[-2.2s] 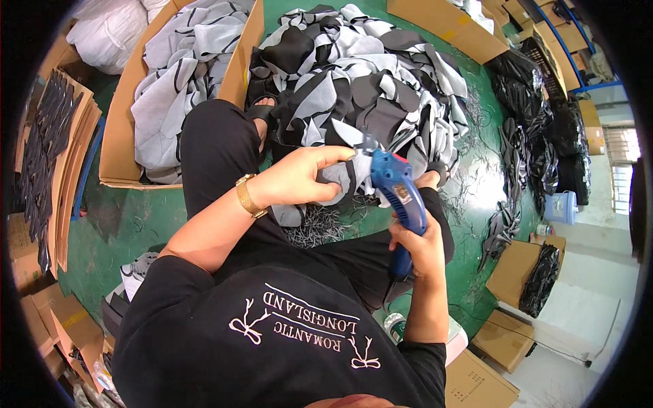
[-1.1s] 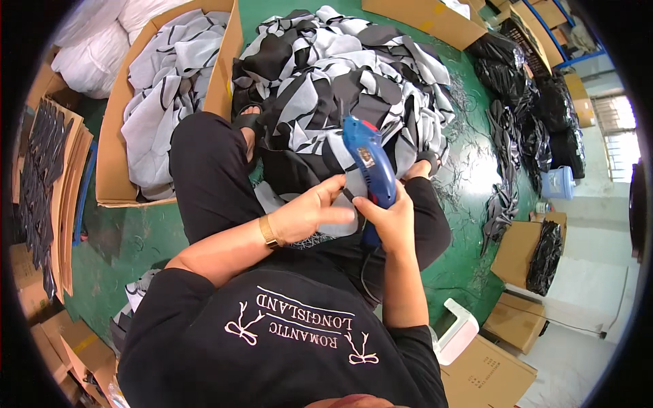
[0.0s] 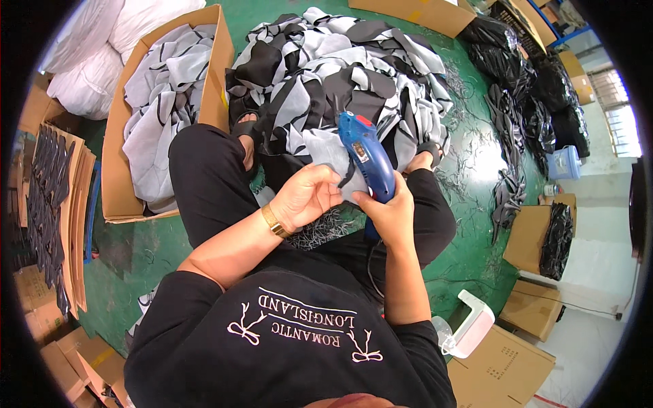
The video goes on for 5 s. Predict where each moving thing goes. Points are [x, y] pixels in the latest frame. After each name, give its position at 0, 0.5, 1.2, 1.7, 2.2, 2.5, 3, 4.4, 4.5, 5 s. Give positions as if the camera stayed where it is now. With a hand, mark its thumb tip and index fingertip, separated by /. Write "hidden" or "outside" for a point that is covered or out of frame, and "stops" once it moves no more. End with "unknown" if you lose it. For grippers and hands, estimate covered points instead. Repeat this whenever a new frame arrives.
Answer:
blue electric scissors: [369, 161] [371, 157] [374, 198] [376, 196] [391, 178] [370, 148] [385, 172] [371, 145] [366, 149] [382, 199]
gray fabric piece with black trim: [335, 165] [331, 163] [313, 139] [311, 144] [331, 160] [332, 160] [333, 167] [344, 185] [341, 193] [327, 168]
left hand: [336, 172]/[338, 171] [328, 152]/[344, 146] [326, 139]/[329, 132] [327, 149]/[331, 138] [331, 172]/[338, 162] [339, 180]/[347, 161] [327, 150]/[336, 143] [350, 194]/[360, 179] [344, 177]/[354, 171] [325, 155]/[331, 149]
right hand: [358, 195]/[377, 175] [360, 193]/[378, 175] [369, 229]/[374, 215] [371, 230]/[374, 215] [386, 206]/[386, 194] [358, 185]/[373, 167] [379, 203]/[376, 193] [358, 182]/[371, 164] [352, 186]/[366, 166] [379, 231]/[382, 216]

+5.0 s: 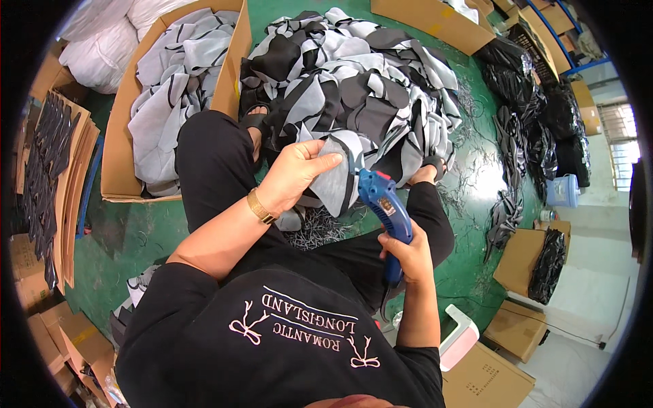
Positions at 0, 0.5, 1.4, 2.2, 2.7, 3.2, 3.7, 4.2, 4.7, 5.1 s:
blue electric scissors: [388, 208] [383, 212] [385, 199] [442, 170] [447, 169] [435, 162] [432, 166] [397, 168] [373, 170] [390, 202]
gray fabric piece with black trim: [338, 171] [326, 185] [323, 199] [157, 84] hidden hidden hidden hidden hidden hidden
gray fabric piece with black trim: hidden hidden hidden hidden [355, 170] [357, 168] [364, 123] [375, 129] [332, 153] [311, 135]
left hand: [338, 158]/[344, 153] [331, 170]/[333, 166] [329, 184]/[321, 183] [161, 94]/[159, 84] [335, 182]/[331, 179] [338, 188]/[333, 183] [354, 109]/[347, 113] [359, 139]/[358, 139] [353, 180]/[356, 162] [330, 144]/[333, 144]
right hand: [382, 239]/[385, 224] [380, 243]/[381, 225] [377, 232]/[377, 217] [431, 191]/[427, 183] [439, 187]/[431, 180] [429, 183]/[421, 176] [424, 182]/[418, 175] [384, 181]/[389, 171] [360, 196]/[369, 176] [381, 232]/[388, 217]

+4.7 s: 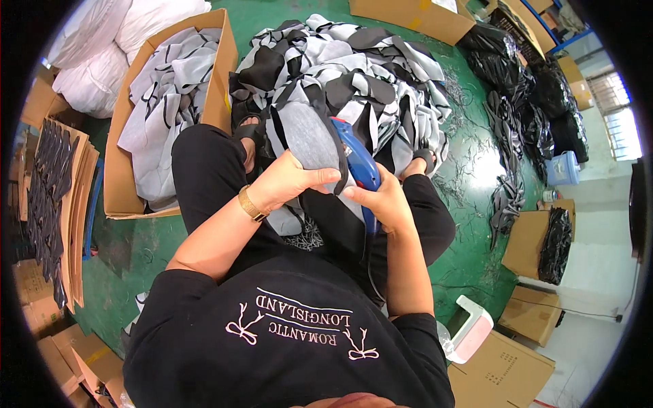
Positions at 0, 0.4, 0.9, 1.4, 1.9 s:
blue electric scissors: [359, 163] [379, 192] [370, 202] [373, 200] [382, 159]
gray fabric piece with black trim: [316, 151] [295, 136] [302, 134] [300, 137] [316, 150]
left hand: [338, 173]/[340, 156] [313, 142]/[317, 142] [319, 144]/[323, 142] [325, 158]/[326, 142] [326, 172]/[330, 160]
right hand: [347, 189]/[356, 170] [373, 223]/[379, 208] [365, 232]/[371, 220] [368, 233]/[372, 218] [369, 195]/[378, 180]

